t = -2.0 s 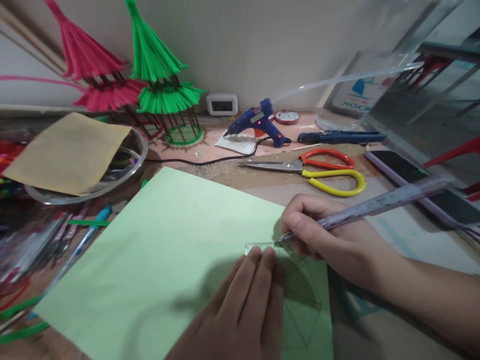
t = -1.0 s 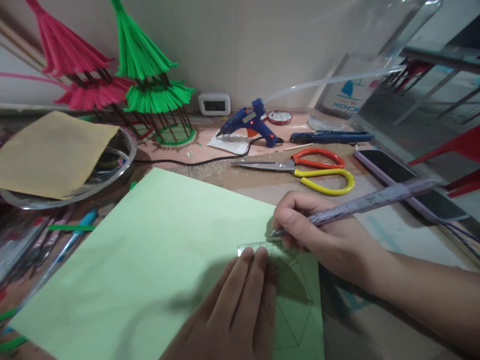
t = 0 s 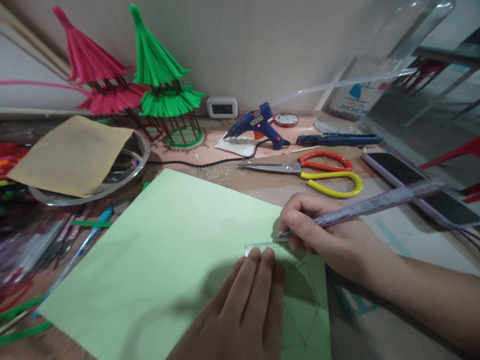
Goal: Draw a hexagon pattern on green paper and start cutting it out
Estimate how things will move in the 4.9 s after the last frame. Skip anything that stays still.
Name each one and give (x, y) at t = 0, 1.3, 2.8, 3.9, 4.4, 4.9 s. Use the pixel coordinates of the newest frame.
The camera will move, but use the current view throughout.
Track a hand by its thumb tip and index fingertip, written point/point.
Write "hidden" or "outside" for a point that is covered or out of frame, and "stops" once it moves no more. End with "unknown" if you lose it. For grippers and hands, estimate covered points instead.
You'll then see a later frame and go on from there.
clear plastic triangle ruler: (265, 266) (265, 265) (271, 265) (265, 264) (264, 263) (270, 285)
purple pen: (359, 209) (357, 209) (315, 217) (343, 216) (353, 197) (328, 191)
left hand: (266, 311)/(278, 275) (267, 312)/(277, 275) (274, 308)/(281, 275) (269, 309)/(275, 280) (269, 312)/(277, 278) (180, 239)/(168, 251)
right hand: (273, 214)/(288, 236) (272, 216)/(287, 236) (264, 234)/(271, 241) (288, 230)/(299, 239) (290, 207)/(302, 219) (282, 193)/(290, 203)

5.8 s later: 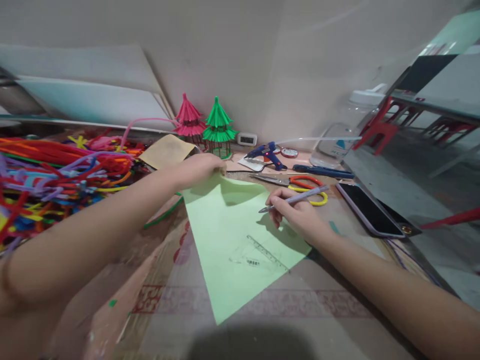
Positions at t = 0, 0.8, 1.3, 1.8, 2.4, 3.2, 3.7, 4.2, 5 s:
light green paper sheet: (236, 235) (251, 218) stops
left hand: (228, 178)/(228, 170) (245, 264)/(262, 249) (261, 259)/(269, 253) (257, 265)/(268, 255) (257, 257)/(269, 249) stops

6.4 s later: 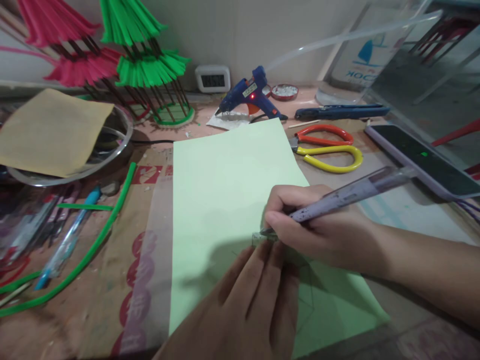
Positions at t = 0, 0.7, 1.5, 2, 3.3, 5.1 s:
clear plastic triangle ruler: (275, 261) (275, 261) (278, 278) (277, 265) (277, 259) (290, 285)
purple pen: (337, 200) (371, 206) (339, 174) (331, 179) (329, 175) (317, 168)
left hand: (278, 310)/(289, 274) (279, 302)/(294, 264) (288, 330)/(294, 302) (279, 315)/(287, 274) (264, 294)/(286, 272) (200, 213)/(170, 235)
right hand: (267, 220)/(279, 233) (280, 220)/(308, 236) (287, 196)/(299, 211) (268, 193)/(281, 222) (267, 202)/(299, 218) (266, 183)/(296, 200)

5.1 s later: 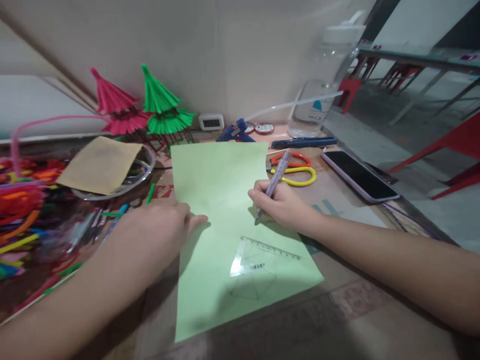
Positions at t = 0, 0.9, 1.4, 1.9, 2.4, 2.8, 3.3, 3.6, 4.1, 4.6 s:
clear plastic triangle ruler: (259, 260) (253, 247) (250, 245) (253, 251) (253, 250) (253, 248) (252, 245) (252, 245) (252, 246) (254, 251)
left hand: (201, 215)/(181, 232) (245, 275)/(261, 260) (247, 274)/(262, 260) (250, 288)/(268, 258) (249, 284)/(268, 258) (246, 279)/(266, 259) (247, 277)/(264, 259) (248, 276)/(264, 258) (247, 275)/(260, 261) (247, 280)/(260, 269)
right hand: (243, 194)/(264, 205) (240, 202)/(259, 211) (242, 201)/(259, 213) (240, 201)/(259, 213) (242, 204)/(263, 217) (243, 209)/(265, 219) (242, 209)/(265, 218) (244, 210)/(265, 218) stops

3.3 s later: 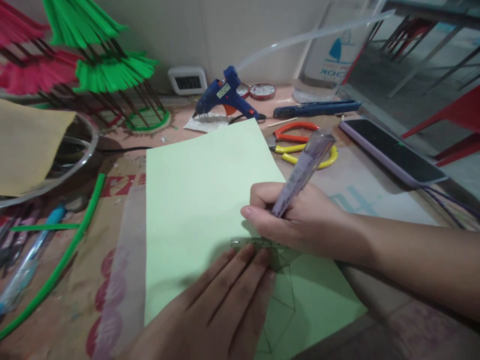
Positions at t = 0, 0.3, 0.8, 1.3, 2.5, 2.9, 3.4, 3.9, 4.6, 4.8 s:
clear plastic triangle ruler: (257, 264) (257, 264) (256, 266) (259, 274) (257, 266) (258, 266) (257, 265) (257, 266) (266, 292) (266, 292)
purple pen: (298, 181) (296, 181) (298, 171) (293, 176) (297, 172) (297, 173) (296, 179) (293, 180) (286, 172) (282, 175)
left hand: (251, 315)/(272, 277) (254, 316)/(272, 276) (251, 316)/(267, 280) (253, 325)/(268, 293) (251, 317)/(270, 278) (248, 307)/(269, 275) (248, 314)/(269, 277) (248, 313)/(271, 277) (213, 264)/(172, 283) (165, 205)/(135, 218)
right hand: (239, 212)/(274, 223) (241, 212)/(274, 224) (242, 202)/(277, 216) (244, 208)/(277, 220) (241, 208)/(276, 221) (242, 207)/(276, 221) (241, 211)/(274, 224) (241, 212)/(276, 223) (240, 196)/(274, 207) (239, 195)/(272, 206)

